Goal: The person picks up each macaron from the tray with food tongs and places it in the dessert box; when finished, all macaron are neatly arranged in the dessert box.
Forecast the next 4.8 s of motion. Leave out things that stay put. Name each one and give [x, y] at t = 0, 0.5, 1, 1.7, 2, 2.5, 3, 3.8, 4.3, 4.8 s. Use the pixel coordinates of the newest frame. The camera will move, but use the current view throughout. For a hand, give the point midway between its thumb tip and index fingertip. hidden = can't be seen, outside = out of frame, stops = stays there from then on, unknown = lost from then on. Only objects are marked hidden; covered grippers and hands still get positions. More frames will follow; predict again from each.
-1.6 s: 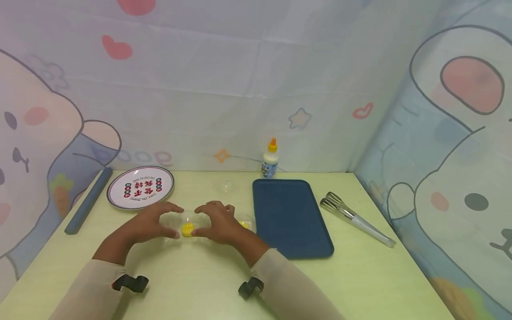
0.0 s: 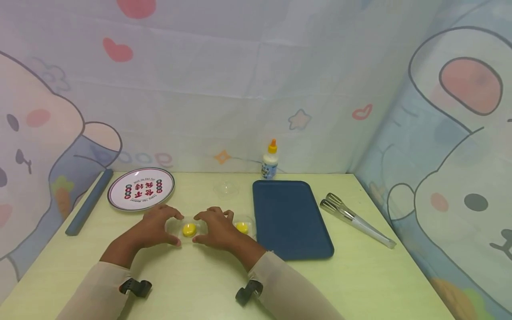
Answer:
clear plastic dessert box lid: [226, 188] [226, 188] [226, 188] [226, 188] [226, 188] [226, 188] [224, 190] [223, 186] [219, 190] [214, 194]
left hand: [186, 228] [187, 224] [188, 211] [203, 189] [207, 188] [217, 187] [217, 186] [216, 184] [211, 186] [209, 191]
right hand: [196, 224] [197, 222] [202, 211] [223, 189] [229, 186] [229, 188] [228, 189] [230, 181] [226, 185] [221, 189]

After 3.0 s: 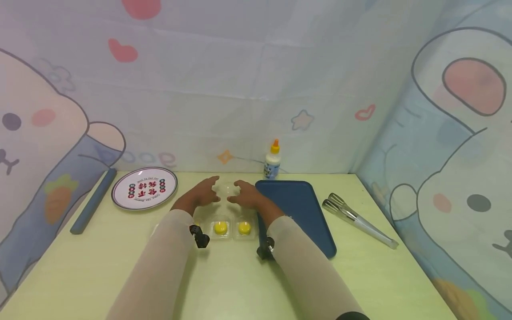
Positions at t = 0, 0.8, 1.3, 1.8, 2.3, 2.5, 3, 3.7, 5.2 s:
clear plastic dessert box lid: [226, 190] [226, 186] [222, 190] [217, 194] [210, 193] [207, 192] [196, 195] [178, 200] [162, 227]
left hand: [220, 185] [218, 184] [214, 185] [212, 191] [205, 188] [201, 187] [188, 189] [171, 196] [159, 222]
right hand: [231, 188] [233, 180] [229, 185] [224, 189] [219, 188] [216, 188] [206, 190] [188, 196] [171, 223]

